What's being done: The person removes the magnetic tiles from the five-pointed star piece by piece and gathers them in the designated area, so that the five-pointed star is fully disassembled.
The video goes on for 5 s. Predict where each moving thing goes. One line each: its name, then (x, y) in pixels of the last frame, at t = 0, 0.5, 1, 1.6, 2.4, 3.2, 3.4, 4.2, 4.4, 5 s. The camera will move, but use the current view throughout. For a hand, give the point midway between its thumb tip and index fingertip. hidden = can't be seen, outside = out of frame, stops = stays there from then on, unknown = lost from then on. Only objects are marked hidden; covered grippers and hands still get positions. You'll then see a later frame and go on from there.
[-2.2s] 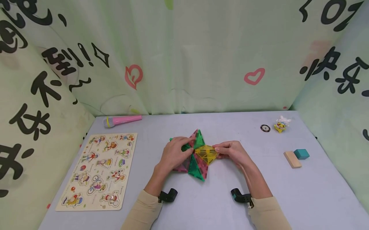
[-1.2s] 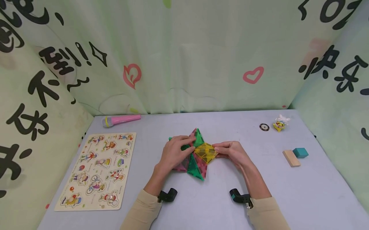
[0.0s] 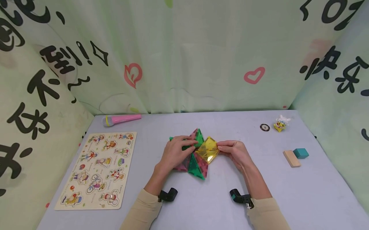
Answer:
yellow triangular magnetic tile: (209, 143) (210, 142) (212, 141) (215, 138) (218, 131) (215, 122) stops
right hand: (220, 145) (222, 143) (223, 143) (226, 140) (230, 133) (227, 122) (226, 119) (226, 118) (227, 118) (228, 126)

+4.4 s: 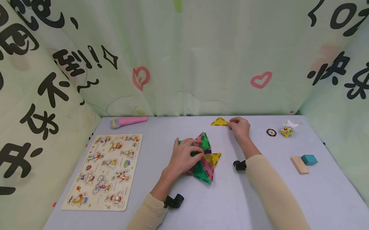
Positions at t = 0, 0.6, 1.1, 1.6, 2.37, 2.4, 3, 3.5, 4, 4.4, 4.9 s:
yellow triangular magnetic tile: (213, 158) (213, 158) (213, 158) (213, 158) (213, 159) (214, 159) (213, 159) (213, 158) (214, 159) (217, 159) (221, 154)
right hand: (232, 122) (233, 130) (226, 146) (222, 155) (224, 154) (224, 154) (224, 154) (224, 154) (225, 153) (228, 153) (232, 149)

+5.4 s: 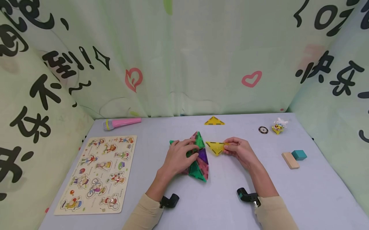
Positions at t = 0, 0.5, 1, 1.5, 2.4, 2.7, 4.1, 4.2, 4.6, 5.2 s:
yellow triangular magnetic tile: (216, 148) (215, 137) (214, 132) (214, 131) stops
right hand: (228, 143) (227, 133) (225, 128) (226, 127) (225, 128) (225, 128) (210, 149) stops

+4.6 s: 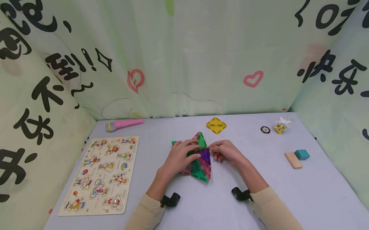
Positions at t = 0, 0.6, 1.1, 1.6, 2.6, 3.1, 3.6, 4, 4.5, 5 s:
purple triangular magnetic tile: (205, 155) (206, 156) (206, 155) (208, 155) (223, 145) (223, 143) stops
right hand: (213, 148) (214, 148) (215, 148) (216, 149) (232, 138) (233, 137) (229, 129) (224, 124) stops

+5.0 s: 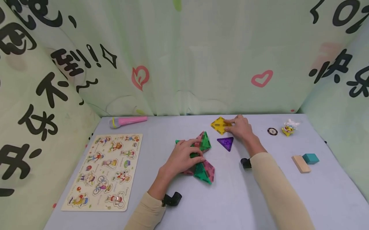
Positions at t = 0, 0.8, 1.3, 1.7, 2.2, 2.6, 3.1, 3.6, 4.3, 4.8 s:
right hand: (229, 124) (228, 124) (234, 121) (236, 133) (223, 157) (218, 163) (218, 166) (217, 166) (217, 163) (217, 163)

